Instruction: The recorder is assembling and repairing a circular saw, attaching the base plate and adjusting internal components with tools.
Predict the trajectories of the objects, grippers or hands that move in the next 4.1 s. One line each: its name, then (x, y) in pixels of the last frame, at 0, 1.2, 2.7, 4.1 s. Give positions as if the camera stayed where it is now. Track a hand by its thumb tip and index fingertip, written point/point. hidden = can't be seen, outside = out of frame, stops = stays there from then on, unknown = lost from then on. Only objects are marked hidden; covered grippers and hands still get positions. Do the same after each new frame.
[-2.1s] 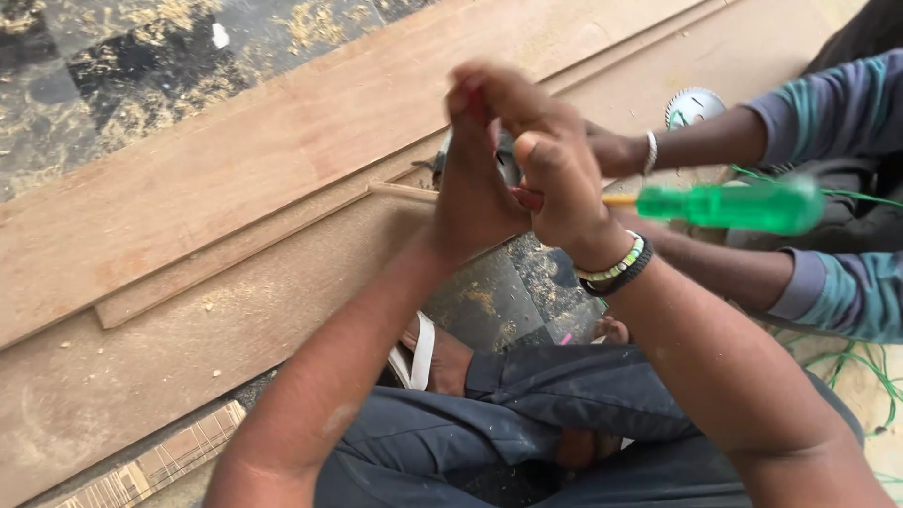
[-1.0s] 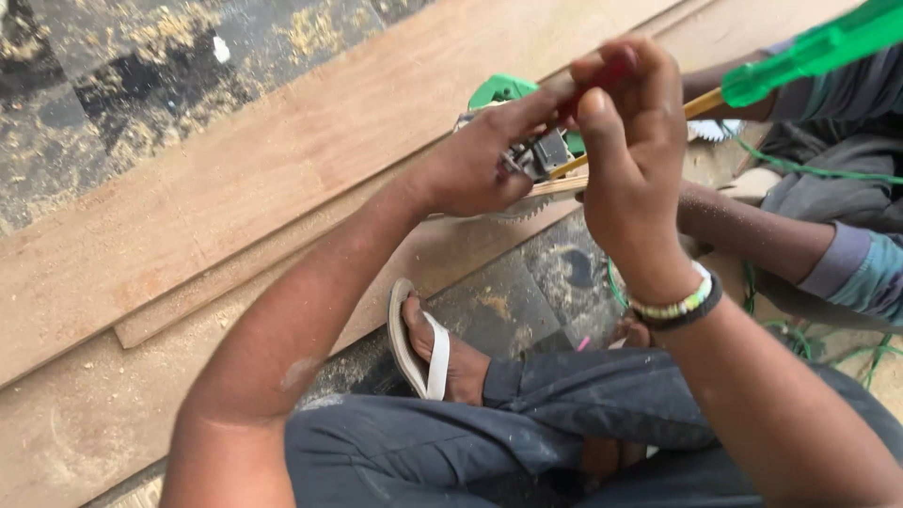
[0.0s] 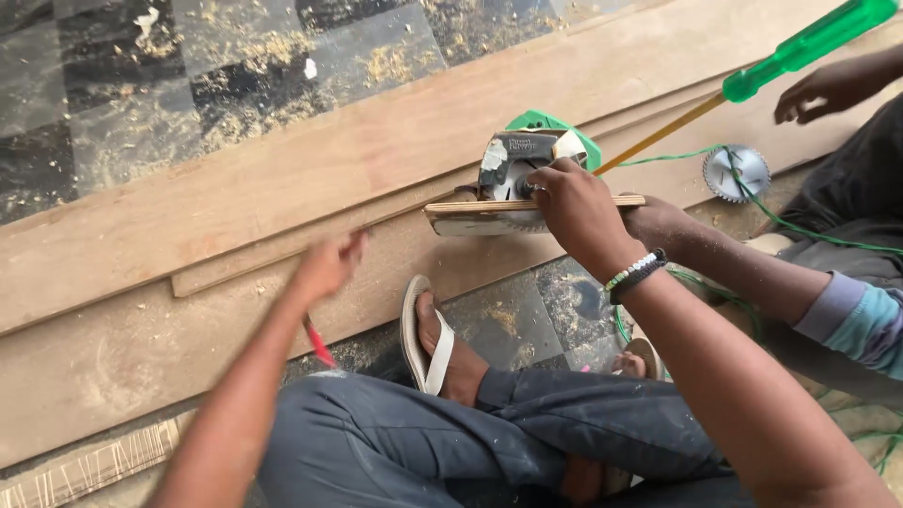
red-handled pincers: (316, 339) (343, 300) stops
left hand: (364, 238)/(353, 267) (488, 233)/(469, 215) stops
right hand: (540, 188)/(532, 178) (529, 195)/(548, 201) (528, 193)/(541, 193) (529, 198)/(545, 190)

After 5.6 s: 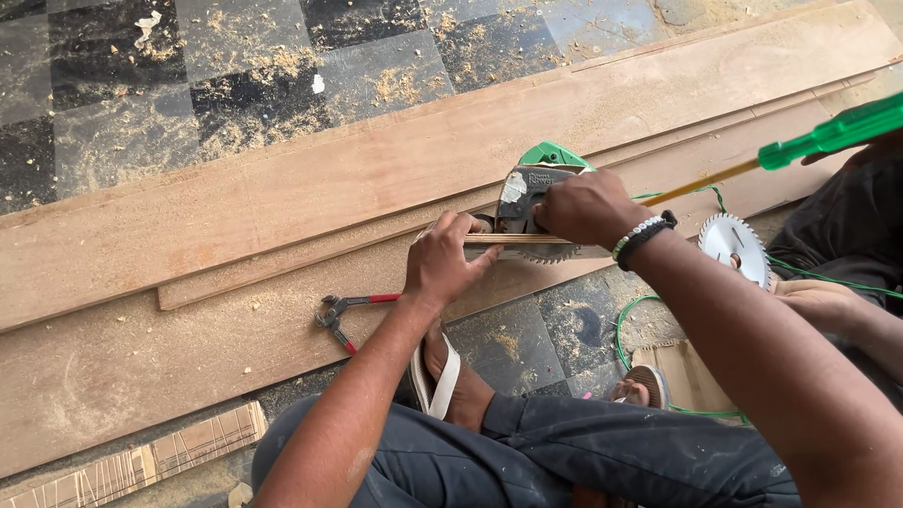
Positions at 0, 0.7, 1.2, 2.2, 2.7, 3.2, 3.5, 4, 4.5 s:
green-handled screwdriver: (758, 162) (758, 162) (758, 162) (758, 162) (705, 167) (732, 108) (662, 170) (677, 186) (677, 186)
right hand: (539, 207)/(578, 227) (542, 209)/(559, 211) (534, 208)/(568, 220) (595, 250)/(588, 259) (658, 182)/(653, 185) (718, 141)/(724, 145) (650, 214)/(638, 225) (556, 254)/(563, 268) (562, 251)/(562, 262)

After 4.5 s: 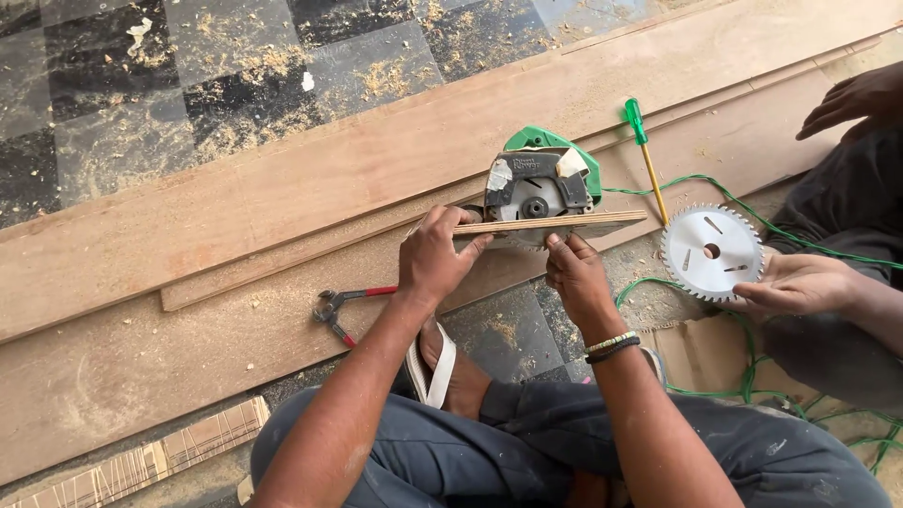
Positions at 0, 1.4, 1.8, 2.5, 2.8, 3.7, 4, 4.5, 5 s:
green circular saw with plywood base: (539, 188) (560, 193) stops
dull gray saw blade: (535, 210) (541, 294) (550, 303) (566, 298) stops
shiny silver saw blade: (711, 251) (711, 251) (711, 251) (556, 280) (546, 271) (549, 248) stops
dark round flange washer: (535, 209) hidden hidden hidden hidden hidden (494, 300) (487, 291) (486, 285)
left hand: (490, 241)/(468, 223) (516, 288)/(502, 268) (494, 294)/(497, 265) (459, 288)/(460, 277) (462, 286)/(462, 278) (525, 304)/(510, 304) (516, 309)/(503, 310) (509, 298)/(500, 300) (508, 290)/(499, 292)
right hand: (551, 239)/(552, 251) (538, 308)/(535, 313) (601, 291)/(615, 285) (548, 302)/(546, 324) (543, 288)/(542, 314) (547, 269)/(539, 274) (547, 272)/(540, 281) (550, 269)/(539, 280) (550, 265)/(539, 274)

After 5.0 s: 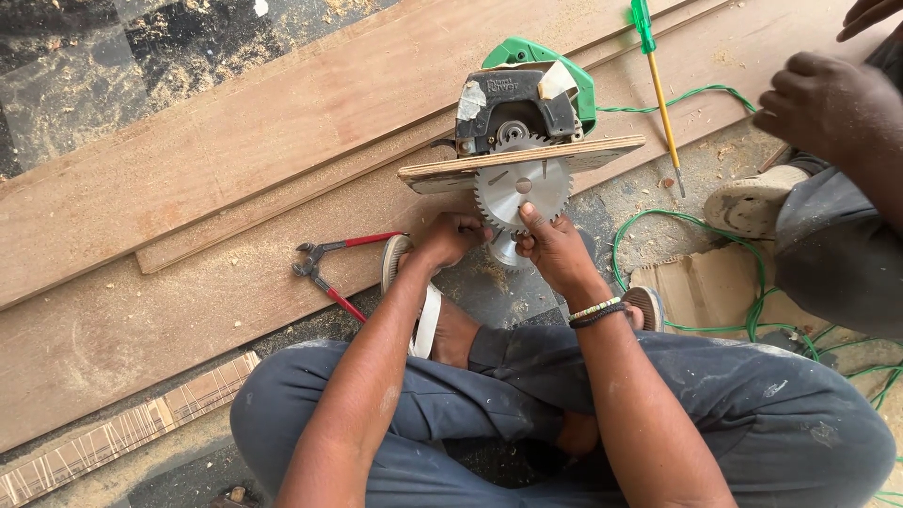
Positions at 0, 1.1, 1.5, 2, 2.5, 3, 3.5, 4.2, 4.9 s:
shiny silver saw blade: (522, 185) (523, 143) (520, 140) (518, 141) (523, 135) (523, 135) (523, 135) (516, 138) (517, 140)
dark round flange washer: (470, 230) (466, 215) (467, 216) (470, 216) (491, 210) (508, 216) (508, 219) (525, 125) (520, 137)
left hand: (492, 234)/(484, 237) (483, 215)/(475, 206) (484, 216)/(477, 208) (478, 220)/(478, 205) (489, 213)/(491, 193) (507, 214)/(507, 192) (509, 214)/(513, 202) (520, 179)/(525, 188) (516, 180)/(523, 191)
right hand: (529, 206)/(519, 217) (529, 171)/(528, 196) (530, 178)/(528, 187) (528, 177)/(524, 192) (534, 207)/(528, 203) (516, 223)/(516, 220) (510, 234)/(504, 203) (521, 147)/(526, 111) (525, 145)/(520, 125)

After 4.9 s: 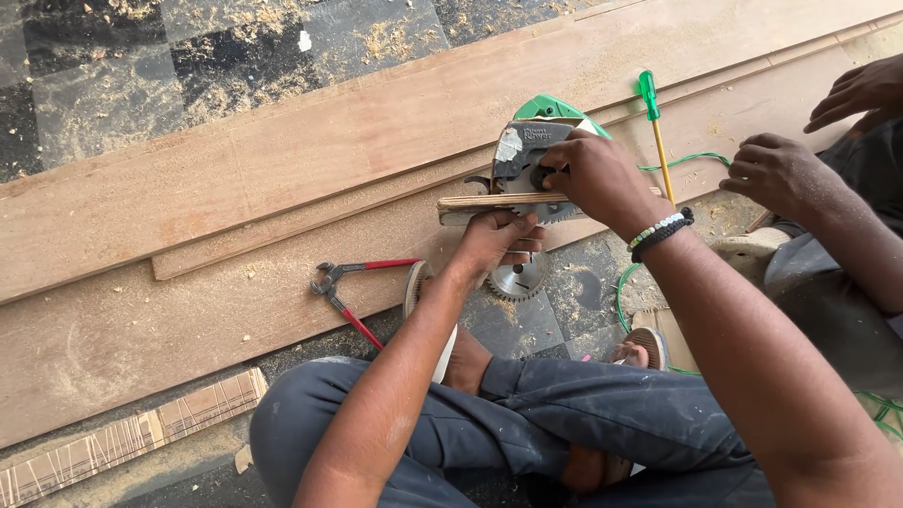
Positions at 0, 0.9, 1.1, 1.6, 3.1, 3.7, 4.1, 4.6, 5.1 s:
right hand: (547, 184)/(544, 166) (534, 180)/(562, 179) (536, 176)/(562, 182) (557, 172)/(551, 165) (549, 175)/(547, 172) (552, 179)/(543, 168) (548, 178)/(544, 167) (551, 179)/(545, 166) (551, 177)/(549, 172)

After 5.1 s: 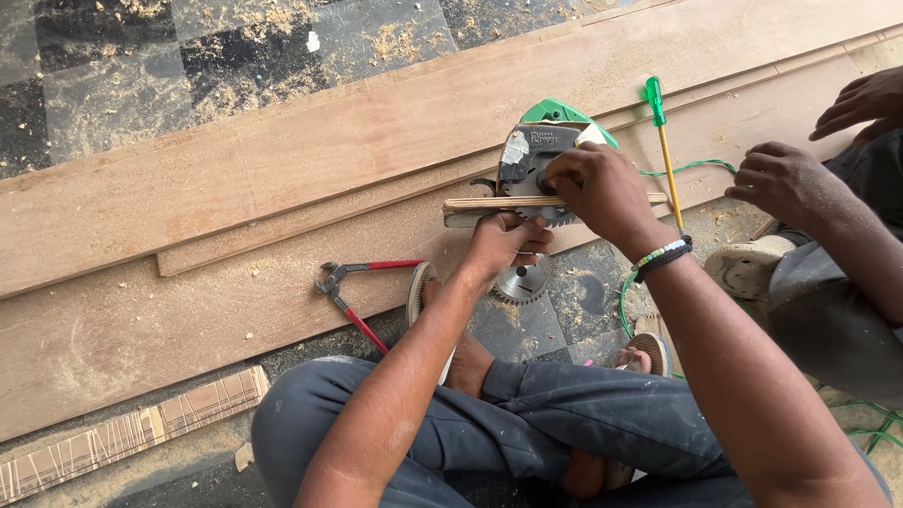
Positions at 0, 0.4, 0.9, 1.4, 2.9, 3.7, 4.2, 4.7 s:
green-handled screwdriver: (666, 154) (666, 154) (666, 154) (666, 154) (666, 154) (666, 154) (670, 154) (722, 103)
right hand: (557, 181)/(556, 176) (559, 180)/(551, 171) (553, 181)/(555, 170) (560, 182)/(553, 174) (549, 179)/(554, 175) (560, 170)/(571, 170) (662, 209)/(687, 194) (684, 171)/(674, 179)

